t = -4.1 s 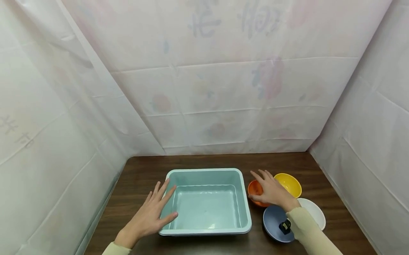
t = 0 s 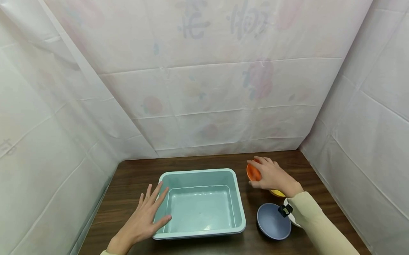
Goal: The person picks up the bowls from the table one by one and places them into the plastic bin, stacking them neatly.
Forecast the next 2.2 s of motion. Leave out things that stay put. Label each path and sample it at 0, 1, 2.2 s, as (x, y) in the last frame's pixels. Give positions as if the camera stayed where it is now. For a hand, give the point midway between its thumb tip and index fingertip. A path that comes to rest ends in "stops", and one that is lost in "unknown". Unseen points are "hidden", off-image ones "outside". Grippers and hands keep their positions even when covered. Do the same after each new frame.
orange bowl: (260, 173) (248, 165) (221, 171)
right hand: (243, 173) (230, 166) (204, 174)

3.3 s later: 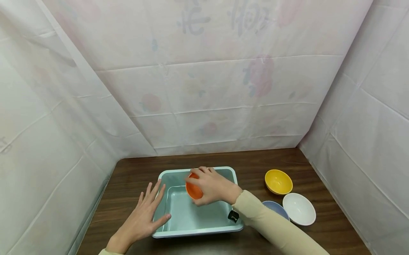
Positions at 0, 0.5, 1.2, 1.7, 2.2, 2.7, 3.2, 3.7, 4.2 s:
orange bowl: (200, 186) (195, 195) (192, 201) stops
right hand: (183, 192) (178, 202) (175, 209) (176, 210) (176, 210) (176, 211) (176, 208) (177, 203) (184, 195)

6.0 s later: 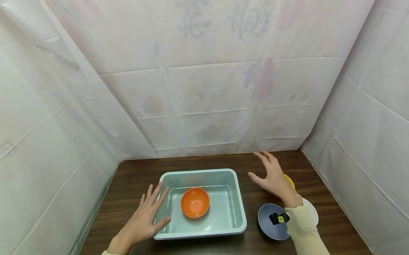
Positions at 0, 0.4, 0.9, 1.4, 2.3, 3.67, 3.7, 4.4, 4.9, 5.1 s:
right hand: (247, 164) (258, 163) (265, 161) (266, 161) (266, 174) (264, 182) stops

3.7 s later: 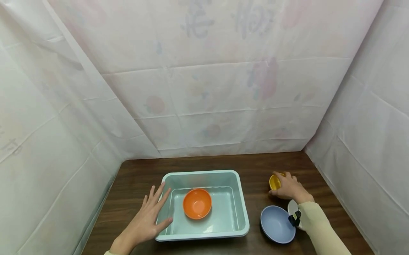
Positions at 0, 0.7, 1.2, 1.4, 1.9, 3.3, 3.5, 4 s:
yellow bowl: (282, 184) (282, 186) (283, 186) (283, 186) (282, 187) (276, 174) (275, 171) (264, 164)
right hand: (267, 183) (269, 182) (268, 183) (268, 183) (267, 183) (260, 173) (259, 169) (248, 162)

